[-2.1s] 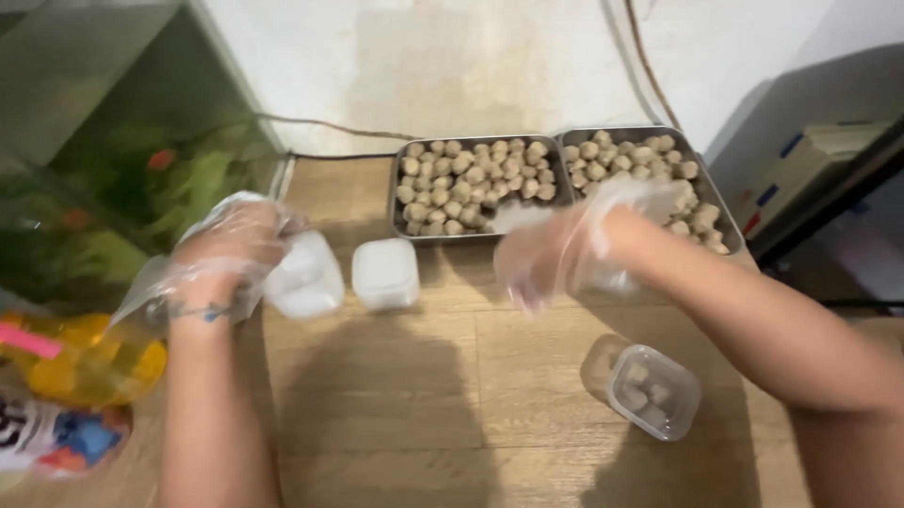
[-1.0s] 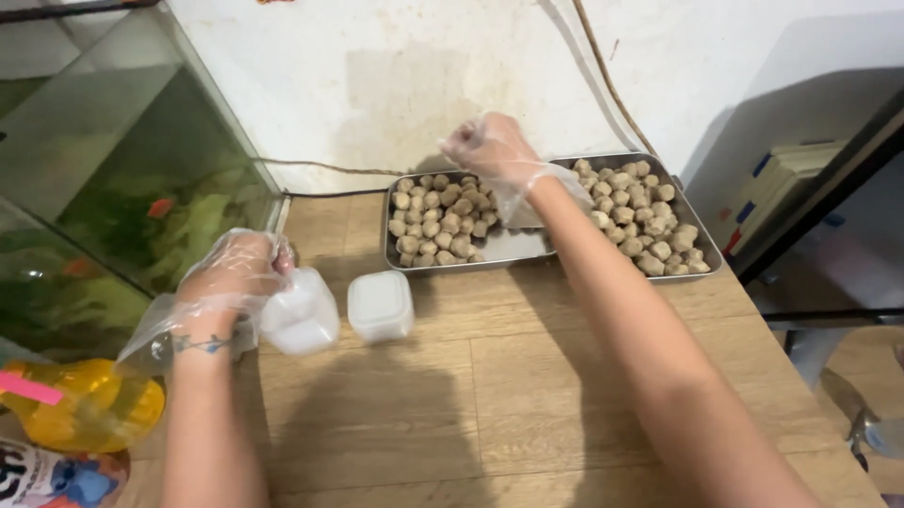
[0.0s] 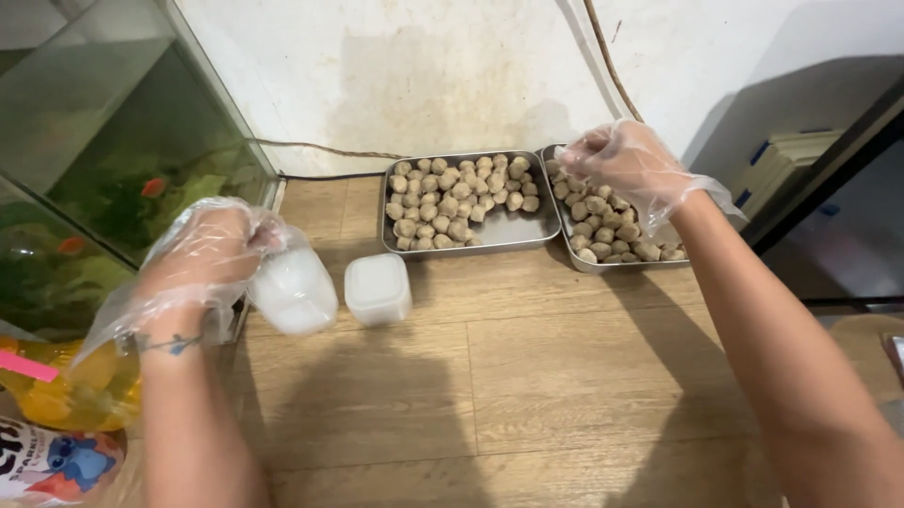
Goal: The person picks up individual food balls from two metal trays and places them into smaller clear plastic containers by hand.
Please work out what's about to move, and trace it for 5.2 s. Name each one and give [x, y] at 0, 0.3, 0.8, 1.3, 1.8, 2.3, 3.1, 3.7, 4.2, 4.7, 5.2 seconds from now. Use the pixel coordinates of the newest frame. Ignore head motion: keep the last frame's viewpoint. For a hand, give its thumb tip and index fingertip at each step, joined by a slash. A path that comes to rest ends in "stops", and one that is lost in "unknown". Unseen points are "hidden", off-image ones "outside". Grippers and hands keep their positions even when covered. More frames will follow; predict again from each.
clear plastic container: [294, 265] [372, 234] [545, 313] [524, 354] [525, 325] [490, 303] [506, 297] stops
pair of brown food balls: hidden hidden hidden hidden [506, 199] [488, 305] [509, 313] stops
pair of brown food balls: hidden hidden hidden hidden hidden hidden hidden [494, 212] [498, 289] [509, 297] [509, 297]
left hand: [261, 243]/[273, 262] [344, 226]/[345, 234] [481, 278]/[478, 281] [401, 260]/[414, 250] [534, 367]/[533, 294] [540, 328]/[490, 264] [507, 340]/[497, 258] [511, 338]/[496, 255] [516, 338]/[502, 254] [464, 333]/[464, 240] [384, 337]/[380, 272]
right hand: [562, 161]/[569, 177] [559, 176]/[561, 181] [543, 307]/[532, 303] [531, 235]/[519, 247] [497, 222]/[496, 218] [500, 317]/[496, 308] [509, 202]/[515, 204] [497, 225]/[506, 225] [502, 319]/[493, 313] [525, 280]/[510, 275] [549, 235]/[532, 229]

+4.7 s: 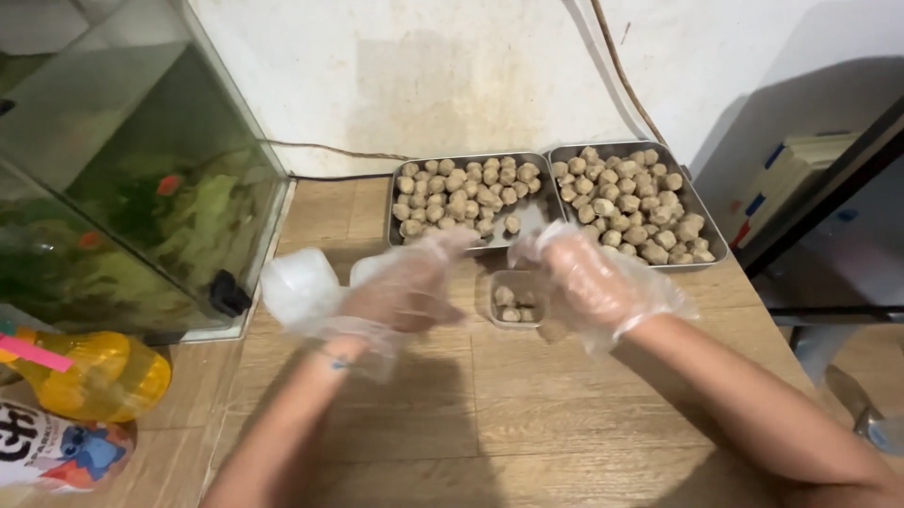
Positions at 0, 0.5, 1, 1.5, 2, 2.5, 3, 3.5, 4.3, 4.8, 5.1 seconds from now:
clear plastic container: [516, 301] [516, 301] [515, 300] [515, 300] [515, 300] [536, 314] [675, 450] [675, 450] hidden hidden hidden
clear plastic lid: [389, 282] [395, 283] [531, 283] [540, 288] [518, 292] [538, 308] [678, 447] [678, 447] hidden hidden hidden
left hand: [470, 331]/[471, 239] [391, 334]/[388, 270] [514, 344]/[530, 226] [524, 326]/[546, 281] [494, 289]/[488, 287] [531, 327]/[528, 305] [471, 294]/[468, 291] [256, 269]/[271, 279] [262, 271]/[283, 276] [266, 272]/[284, 273] [261, 267]/[278, 269]
right hand: [532, 280]/[517, 275] [557, 235]/[539, 229] [631, 331]/[515, 241] [630, 312]/[536, 287] [505, 340]/[472, 279] [531, 348]/[504, 295] [493, 154]/[501, 142] [456, 162]/[468, 173] [567, 239]/[567, 227] [569, 247]/[568, 242] [570, 251]/[559, 240]

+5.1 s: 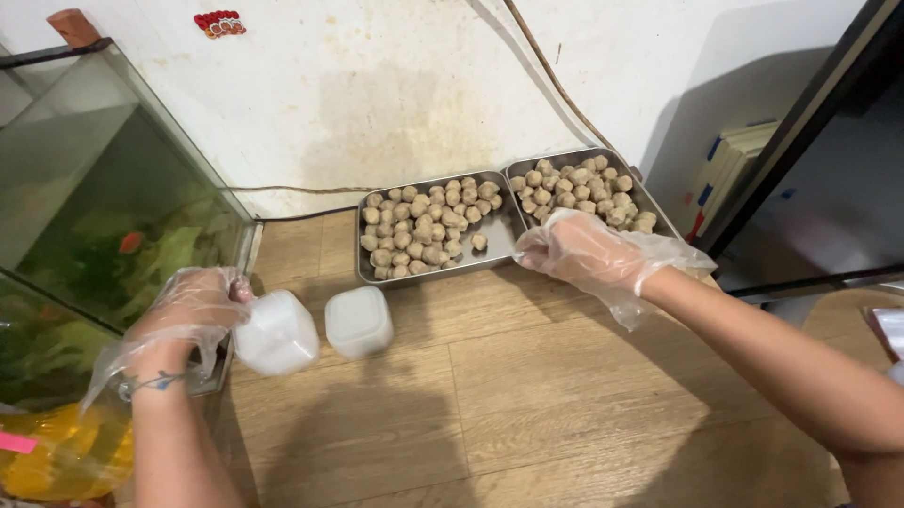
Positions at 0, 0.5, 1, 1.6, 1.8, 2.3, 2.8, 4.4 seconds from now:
clear plastic container: [275, 327] [277, 296] [491, 356] [492, 355] [495, 356] [495, 356] [495, 356] [502, 363]
clear plastic lid: hidden hidden [345, 313] [345, 313] [345, 313] [357, 312] [361, 310] [501, 356]
pair of brown food balls: hidden [455, 241] [470, 239] [493, 370] [502, 371] stops
pair of brown food balls: hidden hidden hidden hidden hidden [423, 242] [489, 313] hidden
left hand: [224, 312]/[241, 312] [256, 290]/[274, 294] [471, 340]/[468, 354] [471, 343]/[478, 344] [430, 310]/[443, 300] [362, 357]/[355, 295] [355, 347]/[349, 294] [515, 384]/[511, 334]
right hand: [525, 258]/[515, 249] [462, 262]/[447, 249] [470, 253]/[460, 259] [490, 349]/[488, 336] [447, 277]/[451, 262] [419, 247]/[422, 244] [502, 329]/[466, 319] [506, 350]/[513, 342]

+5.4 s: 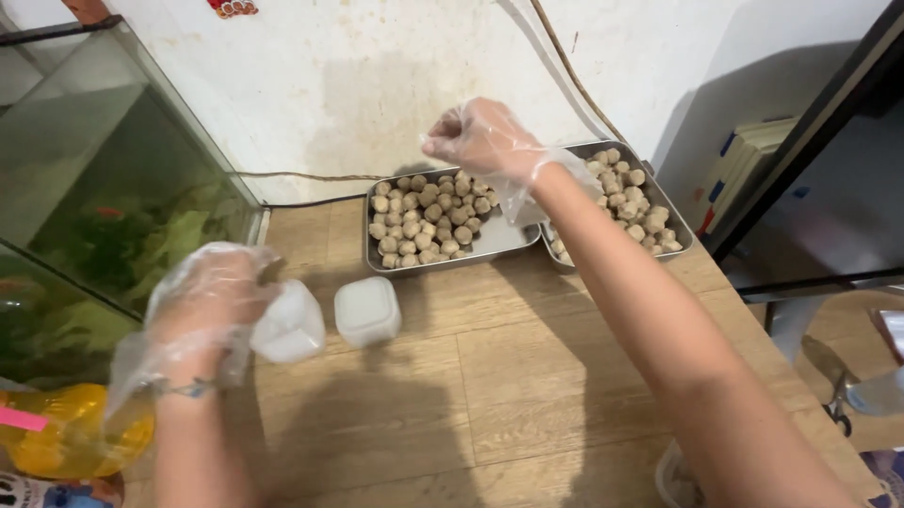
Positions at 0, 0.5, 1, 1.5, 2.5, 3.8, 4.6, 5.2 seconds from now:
clear plastic container: hidden [285, 315] [283, 313] [284, 313] [518, 369] [513, 348] stops
pair of brown food balls: hidden hidden hidden hidden [421, 241] [508, 357] stops
pair of brown food balls: hidden hidden hidden hidden hidden [428, 231] [443, 200] [513, 330]
left hand: [281, 286]/[281, 269] [244, 296]/[262, 305] [251, 291]/[258, 290] [237, 295]/[249, 301] [493, 353]/[488, 362] [248, 293]/[263, 292] [265, 287]/[267, 294] [378, 351]/[369, 292]
right hand: [425, 151]/[429, 153] [452, 208]/[456, 216] [508, 235]/[506, 231] [511, 252]/[511, 246] [420, 252]/[425, 250] [438, 231]/[439, 264] [421, 224]/[419, 209] [506, 378]/[488, 335]

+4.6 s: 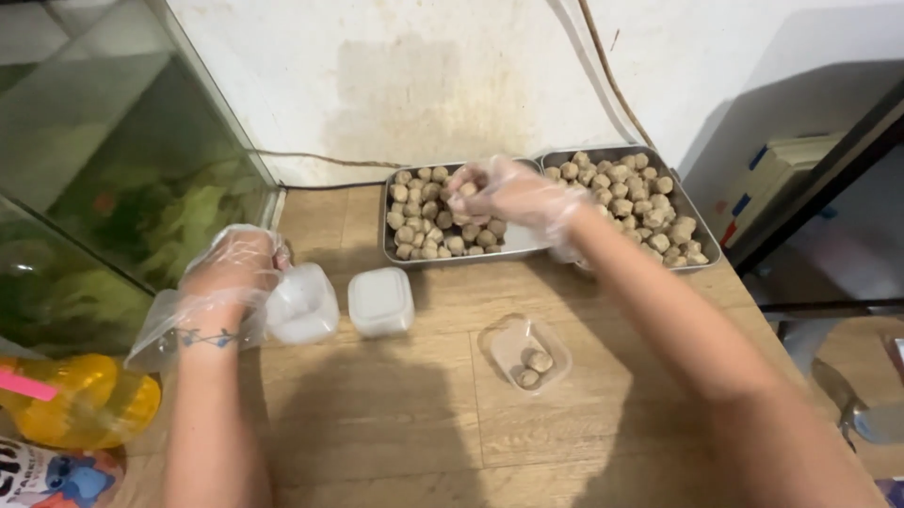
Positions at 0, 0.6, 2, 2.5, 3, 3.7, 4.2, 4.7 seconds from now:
clear plastic lid: [380, 296] [391, 294] [390, 295] [391, 297] [390, 296] [395, 299] [399, 309] [492, 315]
pair of brown food balls: [465, 198] [530, 338] [514, 345] stops
left hand: [279, 274]/[279, 281] [388, 347]/[381, 286] [376, 336]/[383, 279] [374, 332]/[381, 275] [385, 341]/[381, 273] [393, 342]/[386, 277] [388, 350]/[384, 285] [479, 316]/[488, 297]
right hand: [441, 221]/[439, 205] [521, 385]/[504, 340] [572, 403]/[506, 319] [559, 402]/[506, 318] [547, 399]/[507, 319] [533, 398]/[509, 325] [535, 398]/[510, 322] [513, 349]/[508, 294]

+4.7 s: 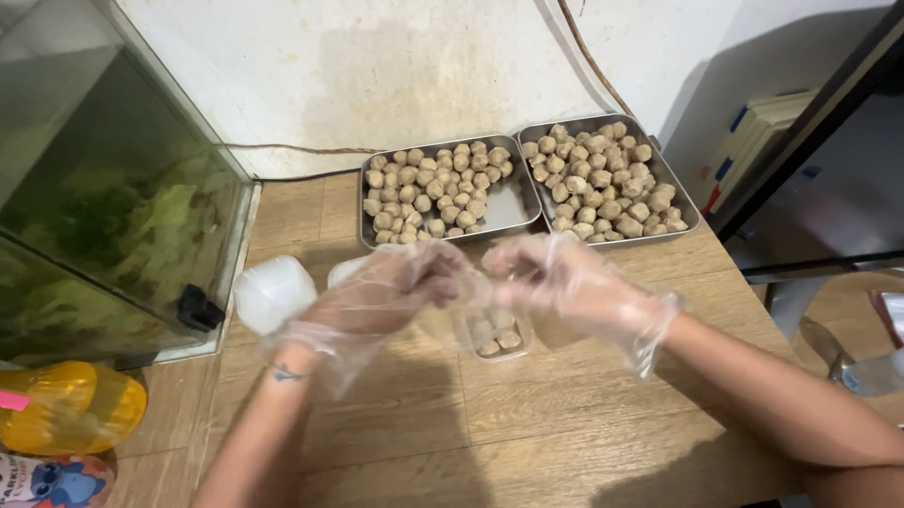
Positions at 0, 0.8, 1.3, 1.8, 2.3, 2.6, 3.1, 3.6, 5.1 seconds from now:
clear plastic container: [496, 330] [499, 332] [494, 336] [604, 468] [604, 468] [604, 468] hidden hidden hidden
clear plastic container: hidden hidden hidden hidden [279, 293] [279, 293] [278, 293] [279, 295] [502, 347]
clear plastic lid: [459, 294] [498, 325] [494, 333] [606, 467] [606, 467] [606, 467] hidden hidden hidden
pair of brown food balls: [499, 343] [498, 343] [492, 348] [616, 472] hidden hidden hidden hidden hidden
pair of brown food balls: [492, 323] [494, 322] [489, 327] [600, 445] hidden hidden hidden hidden hidden
left hand: [455, 296]/[465, 276] [464, 327]/[470, 310] [462, 326]/[470, 308] [394, 290]/[417, 280] [247, 298]/[259, 252] [266, 301]/[263, 259] [240, 268]/[267, 268] [244, 274]/[257, 279] [481, 323]/[474, 326]
right hand: [490, 327]/[484, 272] [529, 309]/[511, 300] [516, 321]/[507, 309] [477, 189]/[482, 183] [258, 120]/[261, 118] [347, 165]/[363, 173] [472, 214]/[480, 216] [517, 216]/[521, 222] [504, 317]/[478, 308]

